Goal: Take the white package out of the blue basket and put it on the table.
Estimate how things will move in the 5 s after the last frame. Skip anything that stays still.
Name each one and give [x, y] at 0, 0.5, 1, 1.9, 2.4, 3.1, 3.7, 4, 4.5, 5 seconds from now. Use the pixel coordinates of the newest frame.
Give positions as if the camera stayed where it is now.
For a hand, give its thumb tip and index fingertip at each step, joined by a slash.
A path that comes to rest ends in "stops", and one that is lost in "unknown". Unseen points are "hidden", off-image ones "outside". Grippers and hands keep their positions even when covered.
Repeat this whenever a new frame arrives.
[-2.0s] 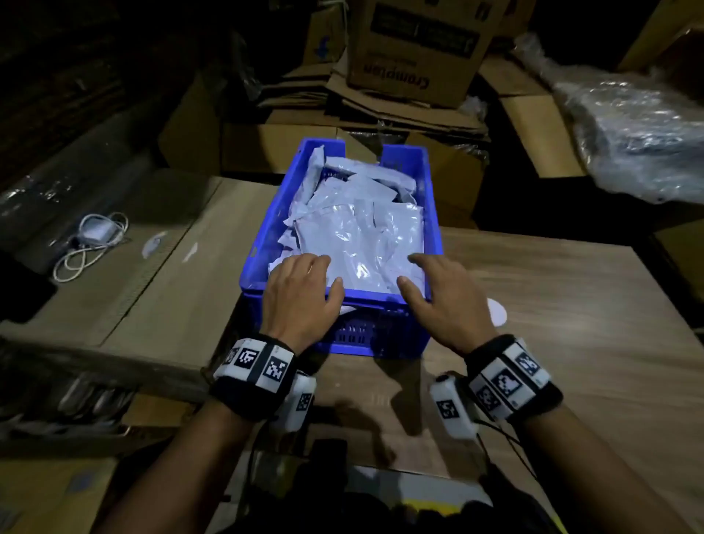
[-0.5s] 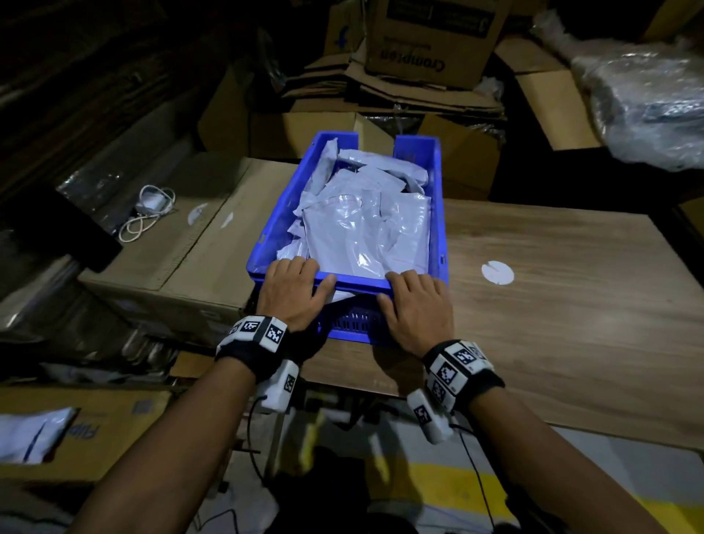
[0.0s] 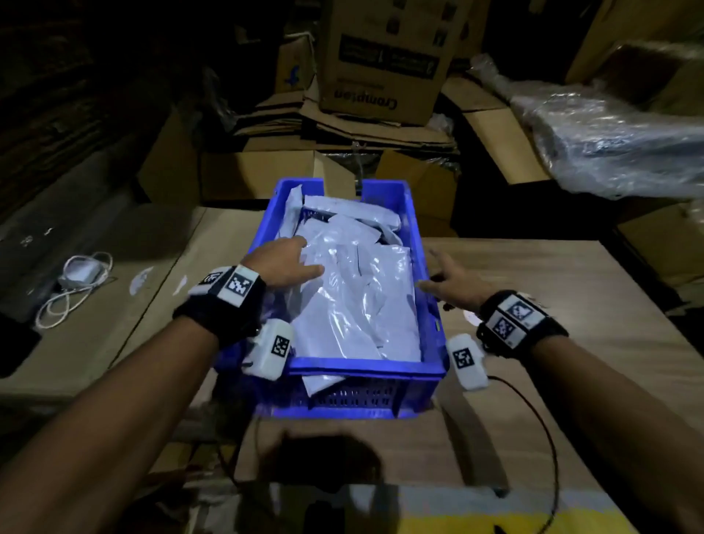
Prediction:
white package: [339, 303] [334, 300] [424, 207] [513, 303] [519, 308] [604, 218] stops
white package: [393, 299] [393, 299] [393, 299] [393, 299] [405, 259] [446, 162] [506, 279] [497, 303] [486, 303] [561, 246]
white package: hidden hidden hidden hidden hidden hidden [381, 306] [381, 306] [381, 297] [412, 149]
left hand: [325, 269]/[303, 247] [322, 263]/[307, 247] [399, 147]/[389, 146] [381, 263]/[367, 242] [392, 226]/[380, 210] [404, 108]/[391, 103] [367, 261]/[346, 242] [368, 260]/[345, 235] [360, 256]/[352, 251] [381, 102]/[380, 94]
right hand: [416, 283]/[423, 249] [418, 281]/[422, 251] [459, 213]/[432, 215] [522, 315]/[513, 305] [510, 311]/[513, 300] [426, 218]/[433, 187] [511, 300]/[510, 296] [504, 324]/[509, 314] [489, 326]/[493, 312] [465, 229]/[467, 208]

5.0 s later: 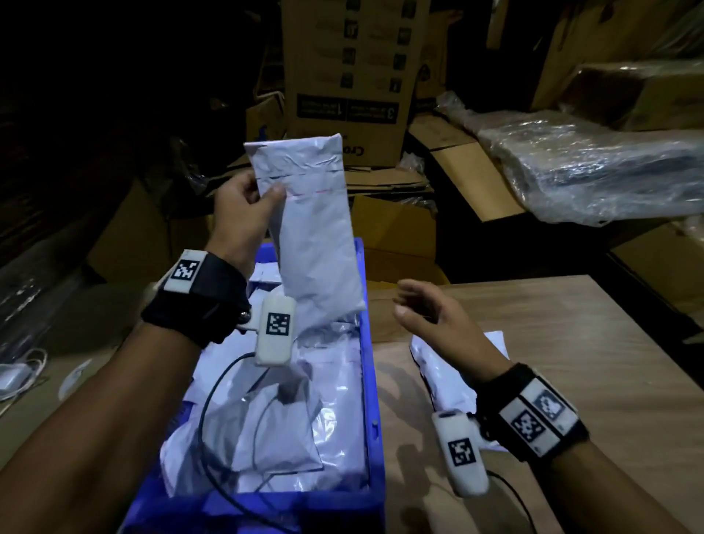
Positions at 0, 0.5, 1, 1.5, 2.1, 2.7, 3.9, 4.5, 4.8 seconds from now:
white package: [311, 233] [393, 296] [445, 379] [441, 387] [458, 451] stops
white package: hidden hidden [333, 389] [325, 352] [318, 261] [440, 320] [472, 371] [479, 365] [479, 365]
white package: hidden hidden hidden hidden hidden [303, 409] [295, 407] [356, 308] [388, 325]
left hand: [278, 182]/[279, 172] [347, 248]/[350, 250] [318, 361]/[290, 355] [303, 324]/[309, 322] [283, 216]/[285, 214] [347, 315]/[341, 315] [294, 369]/[280, 362] [335, 234]/[329, 239] [367, 254]/[366, 261]
right hand: [395, 310]/[398, 284] [402, 318]/[416, 280] [462, 385]/[461, 365] [452, 387]/[460, 363] [378, 321]/[386, 288] [460, 347]/[460, 330] [473, 369]/[474, 351] [368, 351]/[371, 308] [385, 340]/[381, 319]

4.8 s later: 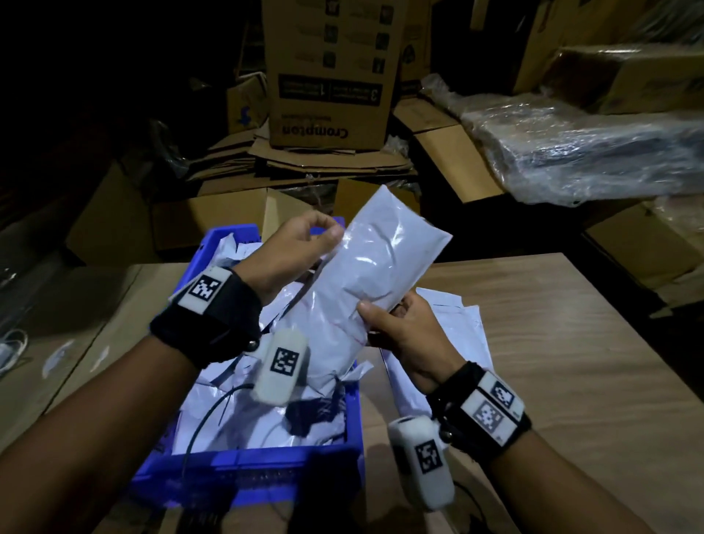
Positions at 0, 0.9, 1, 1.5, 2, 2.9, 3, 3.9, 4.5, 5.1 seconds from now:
white package: [357, 286] [467, 268] [498, 272] [549, 326] [580, 333] [575, 306] [540, 341] stops
white package with orange sticker: hidden [349, 315] [359, 300] [434, 247] [487, 316] [506, 328] stops
white package: hidden hidden hidden hidden [257, 307] [257, 307] [256, 307] [252, 301] [358, 279] [471, 326]
left hand: [341, 225]/[342, 233] [337, 319]/[332, 318] [348, 301]/[342, 303] [436, 219]/[433, 212] [475, 283]/[477, 284] [385, 262]/[384, 262] [320, 270]/[318, 271] [238, 305]/[232, 299] [344, 287]/[337, 278] [318, 278]/[306, 289]
right hand: [360, 307]/[357, 289] [456, 275]/[452, 271] [483, 278]/[478, 280] [539, 347]/[544, 348] [547, 339]/[552, 334] [527, 348]/[526, 334] [488, 335]/[491, 315] [338, 362]/[338, 327] [373, 303]/[380, 272] [490, 332]/[486, 327]

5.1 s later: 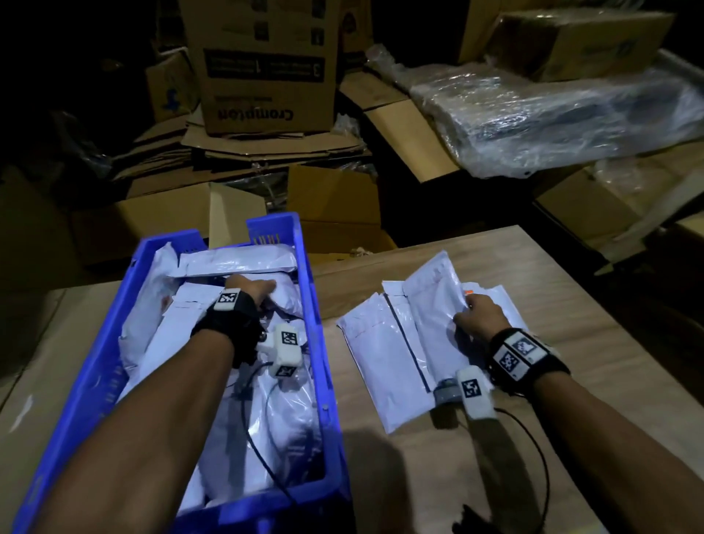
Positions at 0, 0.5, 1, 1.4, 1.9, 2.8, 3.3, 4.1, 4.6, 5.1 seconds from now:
white package: [442, 317] [438, 323] [428, 300] [428, 300] hidden hidden hidden hidden hidden hidden
white package: [280, 297] [265, 299] [307, 286] [375, 274] [439, 320] [431, 304] [431, 304] hidden hidden hidden
white package: [235, 260] [235, 260] [235, 260] [235, 260] [232, 262] [225, 219] [330, 272] [450, 325] [428, 328] [428, 328]
white package: hidden hidden hidden hidden hidden hidden hidden [238, 412] [218, 381] [303, 316]
left hand: [277, 284]/[265, 297] [258, 291]/[255, 286] [294, 326]/[274, 264] [306, 309]/[297, 272] [260, 252]/[264, 259] [239, 255]/[243, 243] [314, 310]/[322, 295] [234, 396]/[226, 362] [208, 315]/[203, 314] [249, 242]/[244, 233]
right hand: [461, 320]/[457, 314] [427, 320]/[430, 300] [340, 290]/[329, 289] [396, 288]/[394, 270] [461, 323]/[465, 314] [376, 301]/[375, 282] [353, 310]/[364, 267] [467, 330]/[483, 317] [354, 340]/[354, 308] [316, 344]/[312, 300]

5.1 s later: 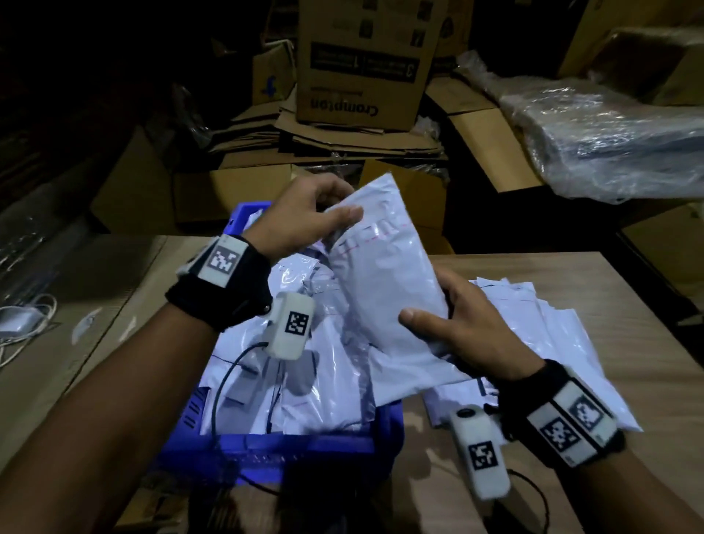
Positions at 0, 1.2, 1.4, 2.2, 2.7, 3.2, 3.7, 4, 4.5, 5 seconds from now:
white package: [391, 288] [529, 329] [532, 319] [532, 319] [536, 327] [610, 338] [644, 349] [644, 347] [642, 341] [653, 337]
white package: [330, 358] [344, 271] [385, 257] [657, 333] [605, 351] [673, 380] outside [701, 417] [694, 411] [690, 407]
left hand: [361, 210]/[354, 203] [324, 234]/[324, 234] [357, 220]/[361, 219] [541, 284]/[498, 288] [515, 320]/[440, 311] [580, 323]/[513, 306] [617, 322]/[562, 300] [605, 312]/[562, 286] [588, 342]/[554, 315] [545, 305]/[532, 294]
right hand: [405, 313]/[404, 274] [547, 322]/[557, 304] [484, 306]/[481, 280] [672, 336]/[673, 325] [602, 356]/[616, 344] [662, 381]/[695, 372] [678, 410]/outside outside [658, 405]/outside [669, 410]/outside

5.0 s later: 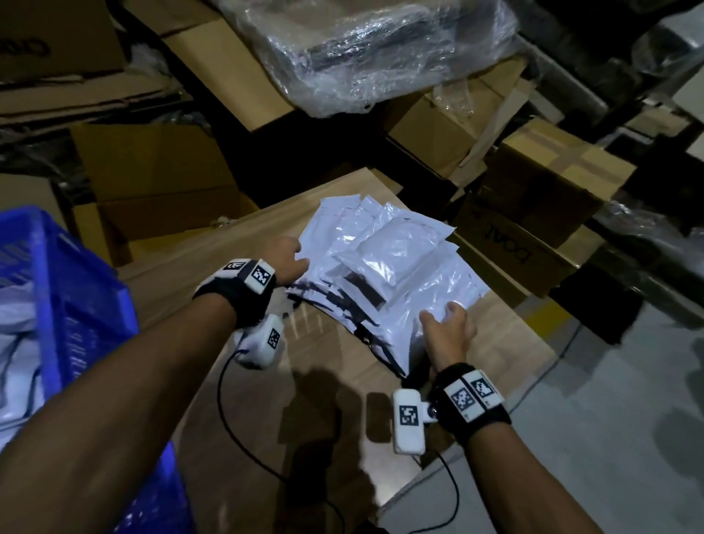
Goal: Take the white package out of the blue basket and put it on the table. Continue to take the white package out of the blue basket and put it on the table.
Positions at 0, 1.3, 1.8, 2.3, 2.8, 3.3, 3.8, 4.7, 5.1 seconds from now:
white package: [394, 253] [379, 256] stops
white package: [435, 303] [397, 326] stops
white package: outside outside outside outside [232, 329] [241, 344] [227, 365] stops
white package: outside outside outside [7, 310] [37, 304] outside [27, 297] [307, 334] [300, 334]
left hand: [306, 258]/[296, 247] outside outside outside outside outside outside outside outside
right hand: [423, 312]/[449, 299] [21, 422]/[61, 346] [20, 427]/[58, 352] [12, 370]/[11, 305] [250, 327]/[249, 309] [251, 343]/[259, 312] [44, 318]/[43, 282] [333, 355]/[332, 332] [275, 378]/[276, 350]

